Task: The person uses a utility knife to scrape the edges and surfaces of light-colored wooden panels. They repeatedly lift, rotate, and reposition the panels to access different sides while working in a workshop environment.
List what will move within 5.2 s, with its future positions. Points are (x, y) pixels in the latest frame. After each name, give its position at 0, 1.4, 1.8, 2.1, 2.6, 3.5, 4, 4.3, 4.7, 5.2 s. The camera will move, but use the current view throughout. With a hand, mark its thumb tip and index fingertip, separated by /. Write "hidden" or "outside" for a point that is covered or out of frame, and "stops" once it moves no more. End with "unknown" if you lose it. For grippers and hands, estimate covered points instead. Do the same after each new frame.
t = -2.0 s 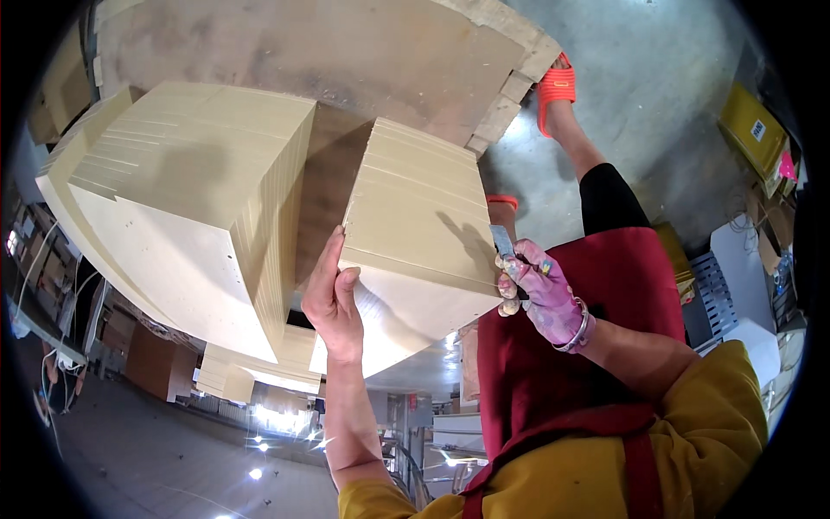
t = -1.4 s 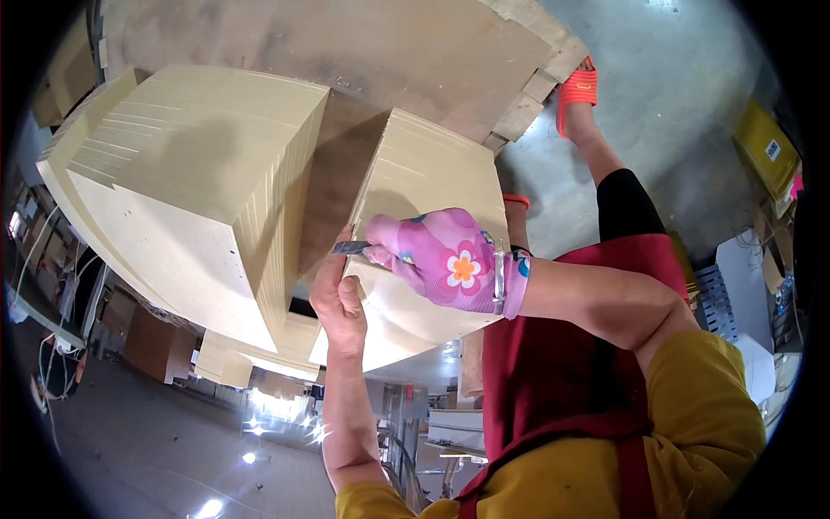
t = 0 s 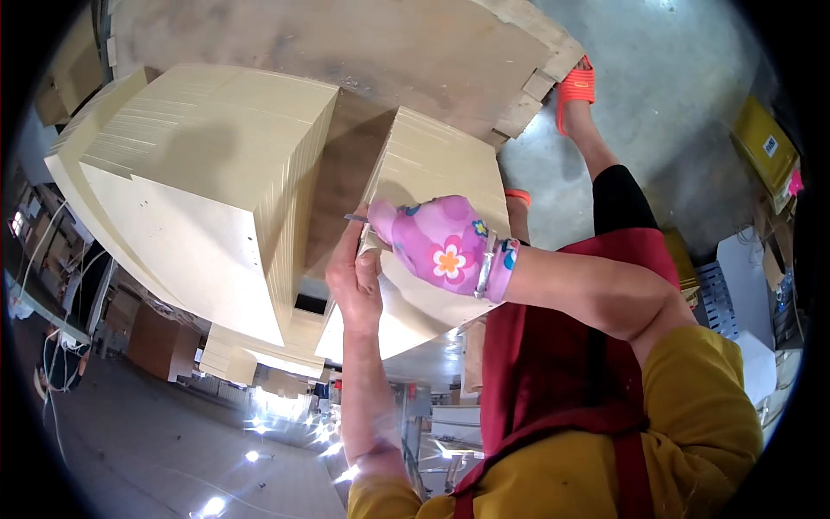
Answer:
utility knife blade: (359, 218) (411, 212) (404, 214) (380, 216) (369, 224) (380, 173) (364, 187) (371, 152) (392, 114) (397, 103)
left hand: (364, 252)/(361, 215) (390, 256)/(369, 213) (385, 253)/(360, 211) (377, 250)/(357, 214) (379, 253)/(359, 218) (388, 262)/(361, 214) (385, 267)/(355, 228) (383, 272)/(357, 235) (381, 271)/(357, 233) (387, 267)/(358, 228)
right hand: (393, 244)/(397, 233) (428, 223)/(432, 222) (421, 224)/(426, 221) (408, 233)/(408, 226) (404, 237)/(402, 229) (403, 178)/(407, 173) (392, 167)/(393, 167) (393, 142)/(397, 144) (408, 114)/(407, 117) (411, 105)/(415, 107)

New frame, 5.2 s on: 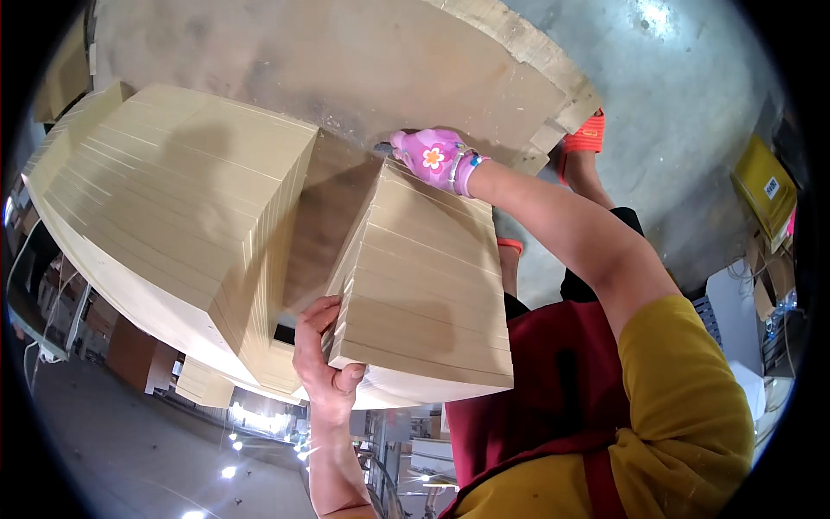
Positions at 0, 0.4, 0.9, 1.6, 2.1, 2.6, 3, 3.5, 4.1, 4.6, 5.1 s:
utility knife blade: (385, 148) (384, 152) (378, 154) (352, 222) (377, 148) (379, 164) (339, 317) (482, 249) (500, 226) (532, 198) (531, 195)
left hand: (367, 371)/(335, 307) (363, 370)/(335, 309) (361, 376)/(332, 311) (361, 376)/(334, 313) (367, 369)/(325, 318) (369, 369)/(328, 326) (375, 357)/(315, 324) (376, 352)/(314, 304) (306, 298)/(310, 294) (374, 170)/(351, 178) (370, 156)/(357, 162)
right hand: (401, 152)/(406, 153) (398, 158)/(398, 158) (396, 162)/(398, 160) (387, 232)/(368, 222) (397, 154)/(399, 155) (396, 169)/(397, 168) (391, 324)/(388, 310) (495, 273)/(493, 278) (509, 237)/(501, 246) (540, 210)/(532, 224) (539, 209)/(530, 219)

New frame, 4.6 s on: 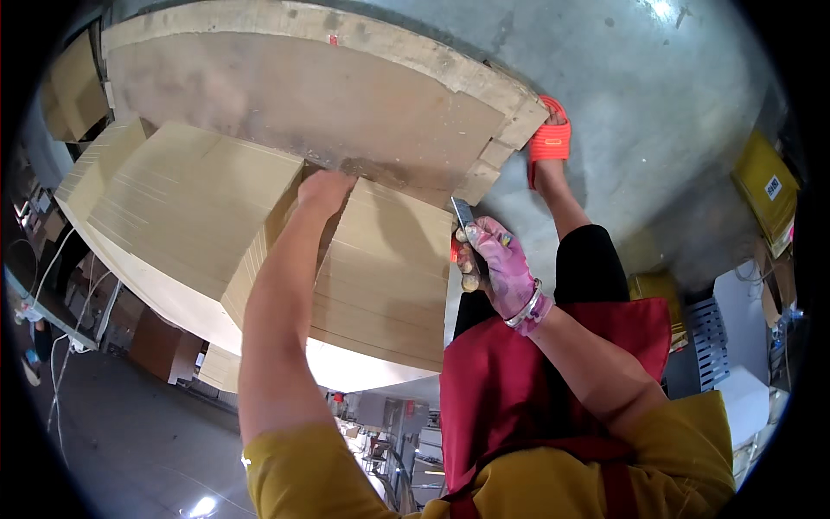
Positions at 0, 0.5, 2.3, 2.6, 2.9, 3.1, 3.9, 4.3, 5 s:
utility knife blade: (464, 215) (463, 213) (443, 407) (336, 425) (287, 407) (283, 378) (316, 298) stops
left hand: (354, 188)/(338, 193) (351, 176)/(341, 181) (390, 414)/(396, 409) (365, 409)/(368, 405) (336, 391)/(335, 384) (320, 373)/(316, 366) (314, 375)/(318, 356) (345, 330)/(351, 320) (376, 313)/(385, 304)
right hand: (471, 226)/(465, 238) (469, 225)/(462, 234) (446, 411)/(453, 409) (340, 433)/(350, 429) (289, 413)/(294, 410) (286, 385)/(286, 379) (316, 300)/(319, 297) (319, 304)/(319, 297) (326, 306)/(327, 297)

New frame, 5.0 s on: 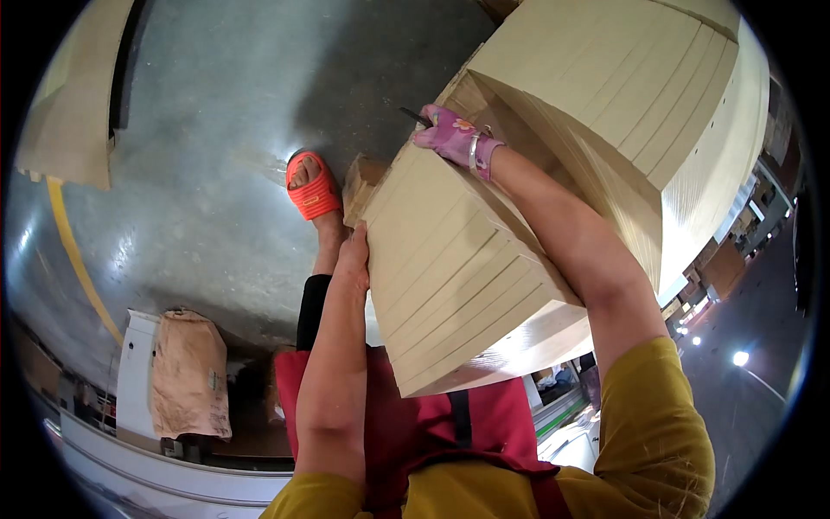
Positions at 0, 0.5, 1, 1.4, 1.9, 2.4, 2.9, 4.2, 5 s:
utility knife blade: (418, 118) (435, 113) (440, 114) (429, 121) (430, 125) (432, 122) (421, 126) (430, 137) (443, 133)
left hand: (363, 221)/(374, 225) (367, 223)/(386, 227) (367, 224)/(386, 226) (367, 226)/(389, 225) (368, 227)/(389, 228) (362, 227)/(380, 231) (527, 330)/(480, 217) (498, 335)/(464, 238) (492, 338)/(452, 239)
right hand: (416, 140)/(419, 130) (430, 121)/(431, 130) (431, 126)/(432, 132) (430, 133)/(437, 127) (428, 131)/(439, 129) (431, 129)/(435, 127) (435, 132)/(433, 130) (443, 143)/(432, 135) (450, 153)/(452, 157)

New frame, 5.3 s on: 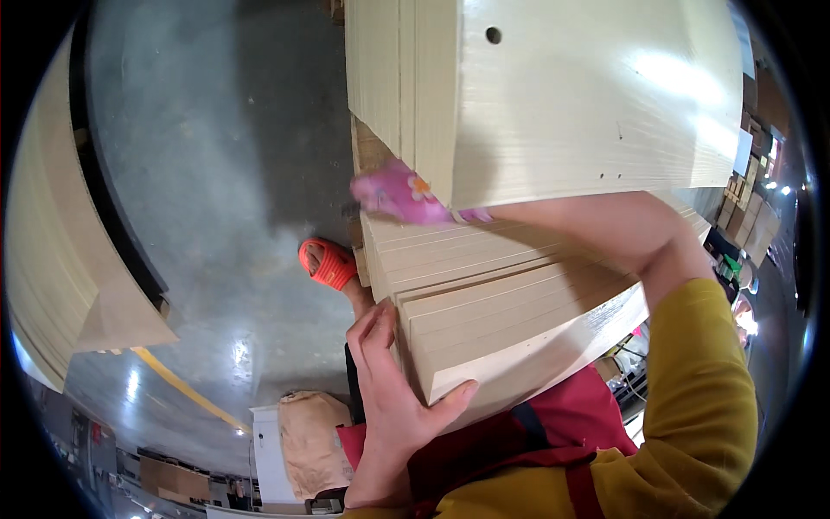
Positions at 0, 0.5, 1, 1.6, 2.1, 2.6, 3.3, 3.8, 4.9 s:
utility knife blade: (353, 208) (358, 247) (358, 221) (375, 267) (388, 290) (373, 230) (357, 244) (377, 249) (359, 290)
left hand: (472, 380)/(388, 309) (469, 378)/(386, 309) (471, 377)/(390, 308) (475, 378)/(318, 333) (471, 373)/(307, 324) (344, 367)/(347, 333) (381, 361)/(420, 327) (469, 379)/(390, 340) (435, 371)/(389, 335)
right hand: (375, 210)/(379, 211) (373, 226)/(378, 220) (373, 217)/(372, 211) (412, 261)/(409, 256) (436, 263)/(421, 272) (417, 241)/(404, 225) (394, 242)/(392, 239) (404, 249)/(398, 240) (413, 316)/(398, 302)

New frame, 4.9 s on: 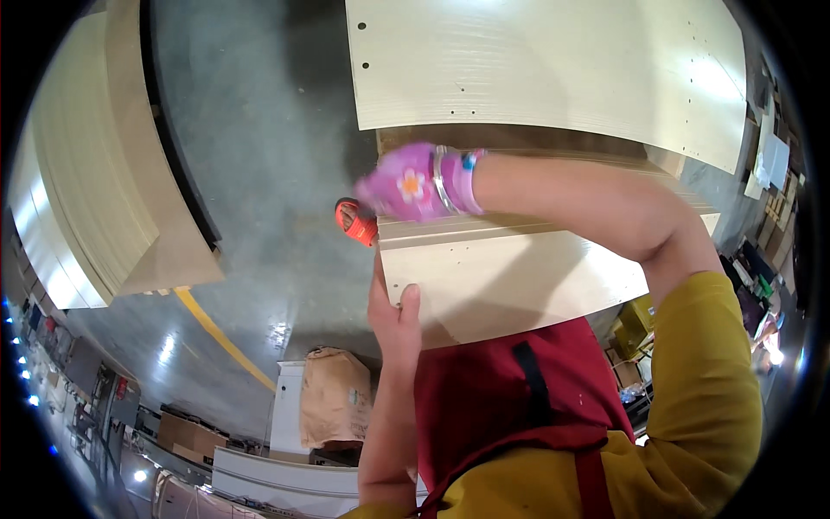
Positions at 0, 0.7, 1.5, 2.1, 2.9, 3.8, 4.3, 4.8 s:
utility knife blade: (355, 205) (362, 227) (372, 257) (382, 175) (383, 150) (370, 183) (369, 256) (533, 168)
left hand: (413, 286)/(384, 255) (417, 283)/(390, 252) (422, 284)/(388, 253) (432, 285)/(388, 253) (440, 293)/(388, 256) (432, 290)/(385, 256) (433, 286)/(392, 255) (399, 246)/(408, 211)
right hand: (389, 226)/(382, 218) (401, 218)/(398, 211) (400, 240)/(404, 241) (391, 177)/(399, 174) (390, 148)/(396, 146) (379, 174)/(380, 170) (392, 237)/(388, 237) (541, 183)/(541, 180)

